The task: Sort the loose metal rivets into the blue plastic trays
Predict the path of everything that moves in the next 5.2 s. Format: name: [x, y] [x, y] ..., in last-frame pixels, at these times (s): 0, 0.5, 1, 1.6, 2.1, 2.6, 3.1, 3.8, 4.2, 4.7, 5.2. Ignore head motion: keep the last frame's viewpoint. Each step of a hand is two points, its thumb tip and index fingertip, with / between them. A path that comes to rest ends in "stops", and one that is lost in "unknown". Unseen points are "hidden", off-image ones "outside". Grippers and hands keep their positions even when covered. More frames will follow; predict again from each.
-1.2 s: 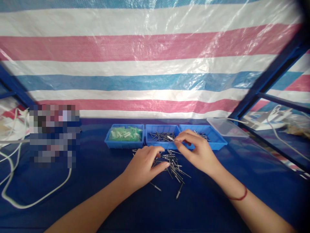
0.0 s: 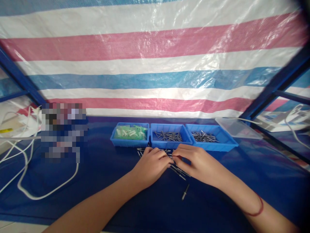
pile of loose metal rivets: [174, 164] [174, 164] [174, 164] [174, 164] [174, 164] [166, 160] [162, 162] [150, 164] [147, 164] [144, 165] [148, 165]
metal rivet: [185, 193] [185, 193] [185, 193] [185, 193] [185, 193] [185, 193] [164, 186] hidden hidden hidden hidden
left hand: [171, 165]/[172, 164] [167, 155]/[170, 154] [169, 154]/[168, 153] [167, 153]/[169, 153] [171, 189]/[169, 162] [151, 191]/[153, 153] [161, 177]/[160, 161] [153, 182]/[143, 152] [150, 180]/[144, 156] [149, 179]/[143, 156] [149, 176]/[141, 158]
right hand: [175, 159]/[174, 164] [176, 158]/[170, 157] [170, 157]/[168, 159] [173, 151]/[172, 151] [202, 130]/[202, 132] [201, 197]/[180, 168] [176, 170]/[177, 173] [157, 159]/[150, 150] [153, 157]/[150, 152] [152, 162]/[149, 155] [157, 159]/[151, 153]

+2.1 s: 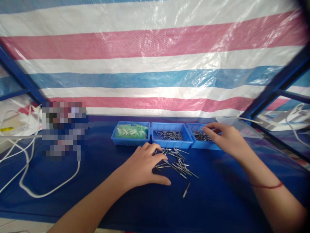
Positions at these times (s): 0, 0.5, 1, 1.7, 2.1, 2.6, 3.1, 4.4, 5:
pile of loose metal rivets: [173, 162] [167, 159] [163, 161] [151, 162] [149, 162] [146, 163] [150, 164] [161, 170] [171, 167]
metal rivet: [186, 190] [186, 190] [165, 184] hidden hidden hidden hidden hidden hidden
left hand: [172, 187]/[170, 160] [151, 189]/[153, 152] [161, 176]/[161, 159] [154, 181]/[144, 151] [151, 179]/[145, 154] [150, 177]/[143, 155] [149, 174]/[142, 157] [156, 164]/[156, 160] [166, 154]/[165, 160]
right hand: [203, 129]/[203, 131] [202, 195]/[181, 166] [177, 168]/[178, 171] [158, 158]/[151, 149] [153, 156]/[151, 150] [152, 161]/[150, 154] [157, 158]/[152, 152] [162, 156]/[161, 159] [167, 146]/[164, 150]

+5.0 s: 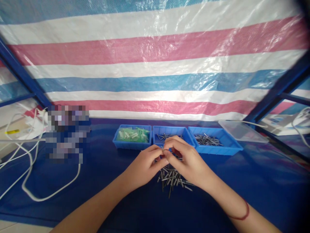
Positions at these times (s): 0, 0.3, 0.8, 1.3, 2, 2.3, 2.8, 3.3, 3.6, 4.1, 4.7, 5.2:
metal rivet: [163, 150] [164, 147] [165, 150] [174, 137] hidden hidden hidden hidden hidden hidden hidden hidden
metal rivet: hidden hidden hidden hidden hidden hidden [161, 151] [161, 144] [166, 148] [165, 147] [184, 132] hidden
left hand: [168, 159]/[166, 164] [167, 154]/[164, 164] [166, 155]/[165, 158] [164, 153]/[163, 142] [161, 161]/[163, 162] [160, 161]/[159, 163] [159, 149]/[161, 150] [158, 145]/[160, 145] [165, 152]/[167, 154] [165, 152]/[166, 153] [166, 158]/[167, 150] [166, 166]/[165, 169]
right hand: [168, 150]/[166, 155] [165, 148]/[165, 149] [168, 147]/[166, 149] [180, 141]/[178, 143] [179, 141]/[181, 140] [174, 147]/[173, 147] [164, 157]/[161, 155] [167, 146]/[165, 150] [168, 146]/[166, 147] [168, 146]/[166, 146] [191, 136]/[189, 136] [191, 136]/[192, 136]

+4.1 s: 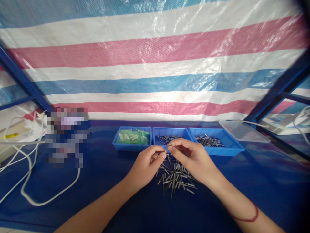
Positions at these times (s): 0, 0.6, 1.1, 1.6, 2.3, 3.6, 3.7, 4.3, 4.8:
metal rivet: [166, 150] [185, 134] hidden hidden hidden hidden hidden hidden hidden
metal rivet: hidden hidden hidden hidden hidden [166, 148] [165, 148] [163, 148] [203, 126]
left hand: [166, 155]/[166, 155] [167, 161]/[168, 152] [167, 169]/[166, 172] [164, 169]/[162, 169] [165, 168]/[163, 165] [163, 153]/[165, 156] [163, 153]/[163, 156] [162, 151]/[161, 154] [164, 162]/[166, 162]
right hand: [169, 149]/[167, 148] [192, 137]/[190, 138] [192, 138]/[193, 137] [173, 155]/[172, 158] [169, 159]/[169, 163] [170, 148]/[172, 152] [170, 149]/[171, 152] [171, 151]/[171, 154] [210, 133]/[209, 135]

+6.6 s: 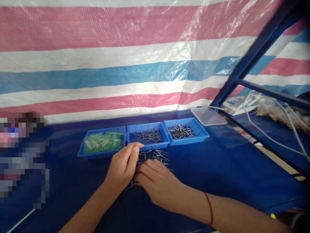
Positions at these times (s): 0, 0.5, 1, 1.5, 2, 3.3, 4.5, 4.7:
metal rivet: hidden [150, 157] [148, 157] [151, 154] [177, 128] hidden hidden hidden
metal rivet: hidden hidden hidden hidden hidden [147, 154] [149, 154] [156, 144]
left hand: [136, 149]/[143, 148] [148, 158]/[149, 159] [147, 157]/[148, 160] [146, 155]/[148, 155] [149, 161]/[149, 149] [144, 154]/[147, 157] [146, 155]/[146, 158] [147, 157]/[148, 157]
right hand: [140, 183]/[138, 184] [150, 159]/[148, 166] [148, 163]/[146, 167] [152, 157]/[153, 157] [176, 131]/[176, 133] [152, 157]/[151, 163] [156, 155]/[153, 160] [163, 148]/[160, 152]

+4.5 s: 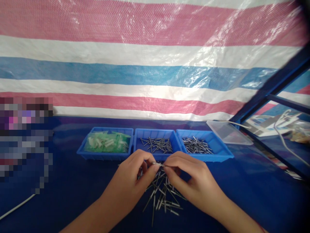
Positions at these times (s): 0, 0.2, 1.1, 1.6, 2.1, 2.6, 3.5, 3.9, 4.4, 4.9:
metal rivet: [159, 164] [170, 154] hidden hidden hidden hidden hidden hidden hidden hidden
metal rivet: hidden hidden [157, 171] [159, 167] [159, 165] [165, 161] hidden hidden hidden hidden
left hand: [156, 166]/[154, 170] [157, 169]/[157, 168] [153, 172]/[154, 175] [158, 168]/[156, 172] [154, 164]/[155, 167] [155, 169]/[159, 167] [155, 190]/[152, 190] [156, 184]/[153, 183] [157, 173]/[162, 173] [158, 181]/[168, 173]
right hand: [168, 169]/[164, 173] [179, 161]/[174, 165] [163, 177]/[160, 181] [160, 175]/[161, 182] [163, 170]/[161, 174] [172, 160]/[171, 166] [163, 185]/[159, 192] [166, 182]/[163, 190] [165, 179]/[155, 175] [163, 181]/[152, 181]

